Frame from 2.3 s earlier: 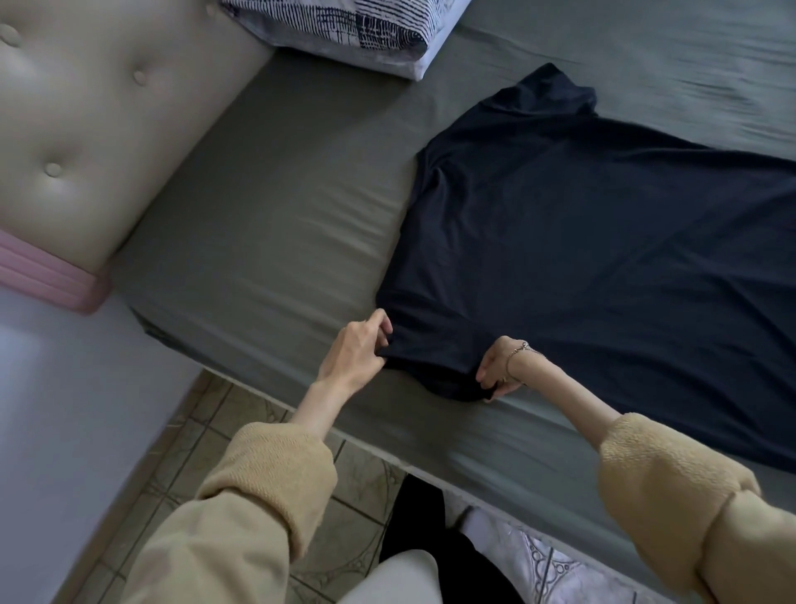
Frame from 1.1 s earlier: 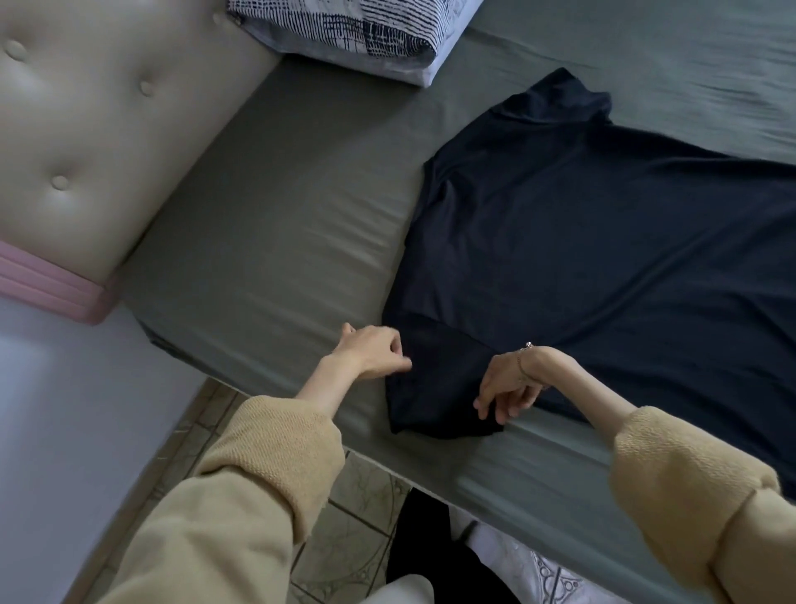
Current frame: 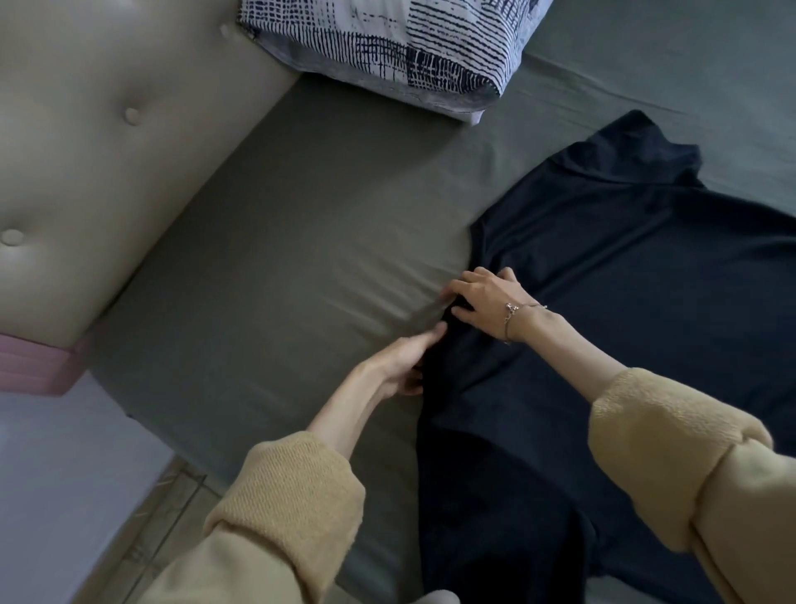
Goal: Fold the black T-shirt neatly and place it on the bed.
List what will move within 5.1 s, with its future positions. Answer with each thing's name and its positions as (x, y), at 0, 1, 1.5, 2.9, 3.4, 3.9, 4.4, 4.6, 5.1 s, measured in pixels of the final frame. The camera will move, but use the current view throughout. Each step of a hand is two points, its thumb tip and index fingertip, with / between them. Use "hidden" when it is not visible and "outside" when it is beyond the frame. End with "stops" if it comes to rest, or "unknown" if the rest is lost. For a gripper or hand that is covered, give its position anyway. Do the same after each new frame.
black T-shirt: (696, 374) (690, 373) (713, 398) (672, 382) (668, 386) (690, 401) (733, 417) (730, 425) (729, 433)
left hand: (454, 332)/(454, 353) (432, 310)/(430, 323) (422, 306)/(411, 321) outside outside outside/(784, 522) (690, 593)/(680, 521) (594, 552)/(643, 494) (570, 556)/(564, 497)
right hand: (447, 302)/(439, 288) (441, 302)/(439, 288) (520, 328)/(530, 331) outside outside outside outside outside outside

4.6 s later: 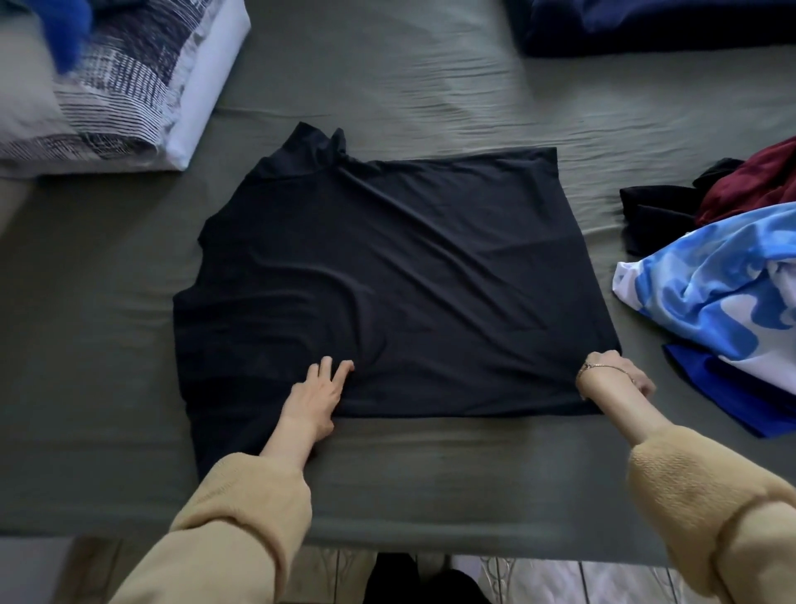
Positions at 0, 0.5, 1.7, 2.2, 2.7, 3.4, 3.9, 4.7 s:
left hand: (322, 409)/(347, 357) (302, 419)/(301, 387) (188, 319)/(168, 326) (177, 318)/(160, 326) (326, 208)/(319, 189) (299, 154)/(300, 150) (285, 131)/(280, 136) (347, 165)/(331, 148)
right hand: (603, 395)/(602, 385) (589, 397)/(599, 390) (396, 258)/(402, 233) (386, 232)/(393, 210) (462, 194)/(479, 175) (340, 150)/(353, 153) (342, 149)/(352, 148) (410, 175)/(418, 155)

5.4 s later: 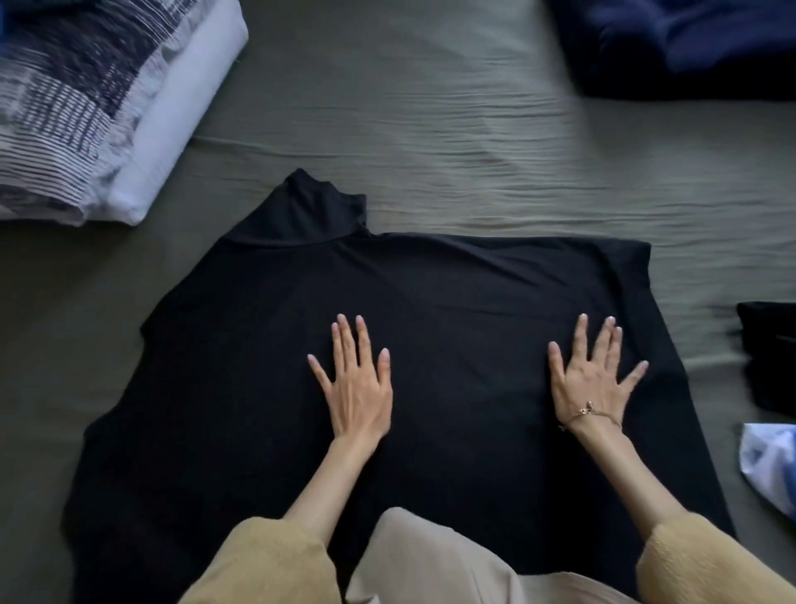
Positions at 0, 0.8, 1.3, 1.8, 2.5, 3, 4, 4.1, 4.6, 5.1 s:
black T-shirt: (404, 411) (404, 411) (404, 411) (404, 411) (406, 421) (396, 443) (401, 427) (398, 432) (407, 489) (407, 489)
left hand: (383, 352)/(353, 316) (282, 511)/(235, 486) outside/(345, 554) outside/(356, 571) outside/(310, 569) (272, 603)/(285, 563) (397, 431)/(372, 397) (448, 438)/(427, 389) (527, 488)/(520, 433) (330, 482)/(354, 448)
right hand: (553, 345)/(587, 314) (595, 509)/(648, 477) outside/(551, 558) outside/(547, 599) outside/(616, 588) outside (686, 466)/(691, 445) (624, 455)/(630, 421) (613, 492)/(639, 441) (412, 516)/(383, 470)

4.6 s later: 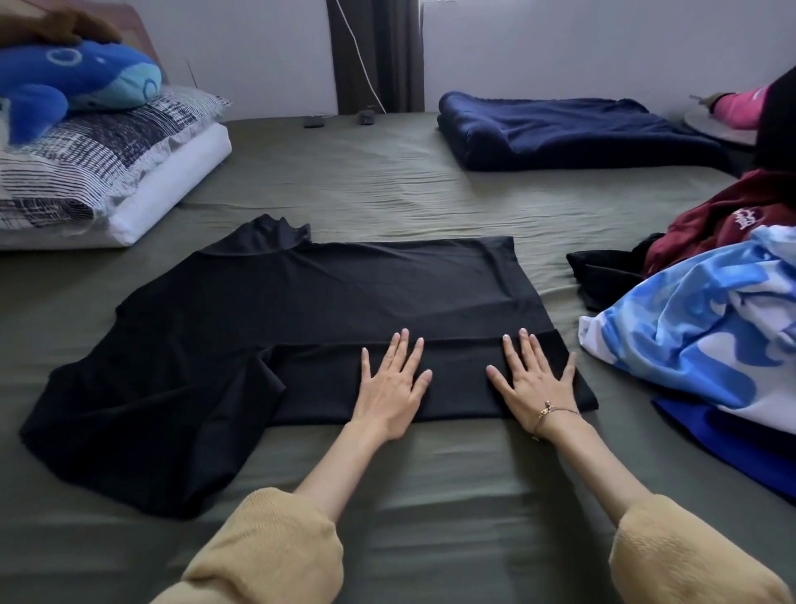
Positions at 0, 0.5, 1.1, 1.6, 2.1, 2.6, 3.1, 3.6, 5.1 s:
black T-shirt: (321, 334) (321, 334) (286, 343) (285, 332) (297, 331) (303, 331) (292, 329) (300, 330) (321, 334)
left hand: (425, 368)/(418, 332) (267, 370)/(289, 348) (47, 464)/(100, 413) (100, 380)/(90, 405) (76, 374)/(76, 385) (91, 380)/(82, 377) (92, 384)/(87, 378) (91, 385)/(87, 379) (200, 433)/(239, 366)
right hand: (490, 366)/(505, 331) (335, 395)/(312, 364) (216, 407)/(198, 403) (190, 335)/(226, 321) (229, 317)/(248, 303) (210, 323)/(208, 313) (226, 300)/(218, 299) (222, 309)/(214, 296) (459, 407)/(415, 351)

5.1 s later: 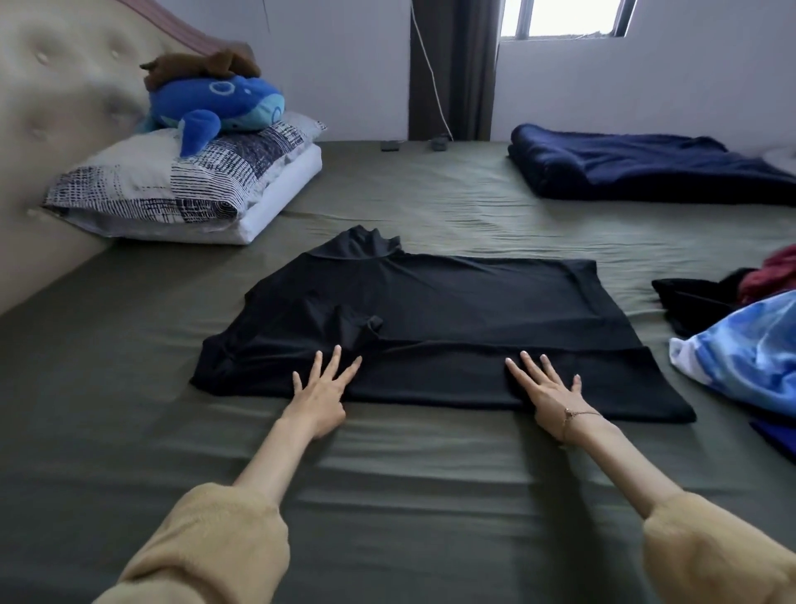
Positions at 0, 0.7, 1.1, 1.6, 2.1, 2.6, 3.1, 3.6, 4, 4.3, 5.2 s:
black T-shirt: (429, 330) (429, 332) (430, 356) (429, 409) (424, 414) (411, 401) (421, 401) (432, 409) (435, 405) (434, 402) (421, 402)
left hand: (325, 403)/(357, 351) (295, 406)/(347, 353) (283, 441)/(343, 383) (260, 517)/(333, 444) (332, 469)/(347, 433) (516, 432)/(521, 419) (571, 444)/(588, 419) (498, 442)/(516, 420) (369, 419)/(376, 393) (368, 407)/(361, 402) (269, 387)/(255, 366)
right hand: (554, 408)/(511, 354) (560, 433)/(518, 358) (580, 453)/(528, 387) (615, 538)/(550, 447) (649, 497)/(606, 455) (686, 452)/(722, 443) (732, 471)/(755, 478) (642, 459)/(626, 430) (602, 433)/(594, 417) (597, 423)/(599, 420) (343, 384)/(357, 385)

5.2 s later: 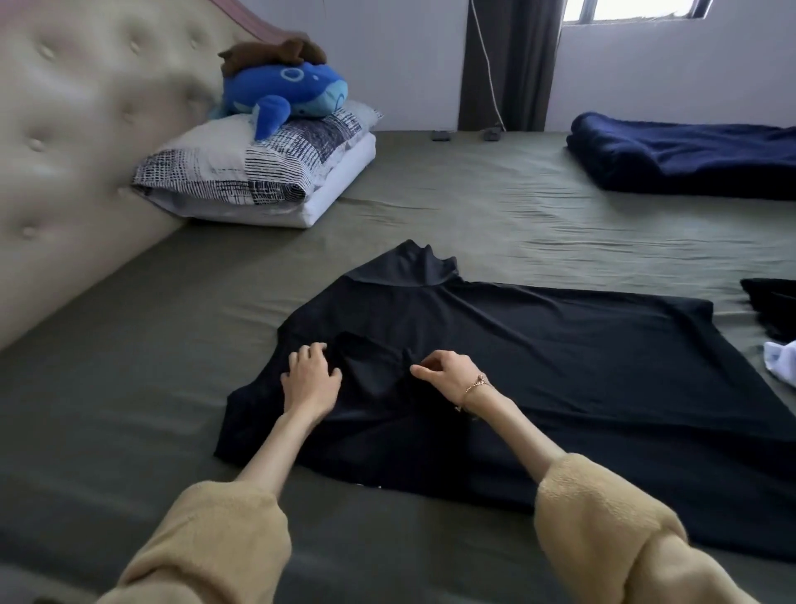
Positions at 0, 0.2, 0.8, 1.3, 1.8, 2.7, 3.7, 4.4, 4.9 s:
black T-shirt: (485, 389) (483, 386) (486, 384) (479, 386) (481, 396) (480, 411) (483, 415) stops
left hand: (335, 363)/(322, 342) (331, 360)/(318, 350) (282, 381)/(309, 387) (334, 346)/(350, 337) (466, 301)/(475, 297) (452, 315)/(460, 306) (505, 375)/(514, 363) (548, 374)/(535, 338) (432, 341)/(450, 322)
right hand: (409, 364)/(420, 367) (419, 360)/(424, 358) (450, 401)/(408, 409) (479, 357)/(459, 350) (584, 310)/(570, 300) (699, 340)/(684, 331) (717, 397)/(695, 383) (669, 384)/(690, 359) (507, 361)/(504, 334)

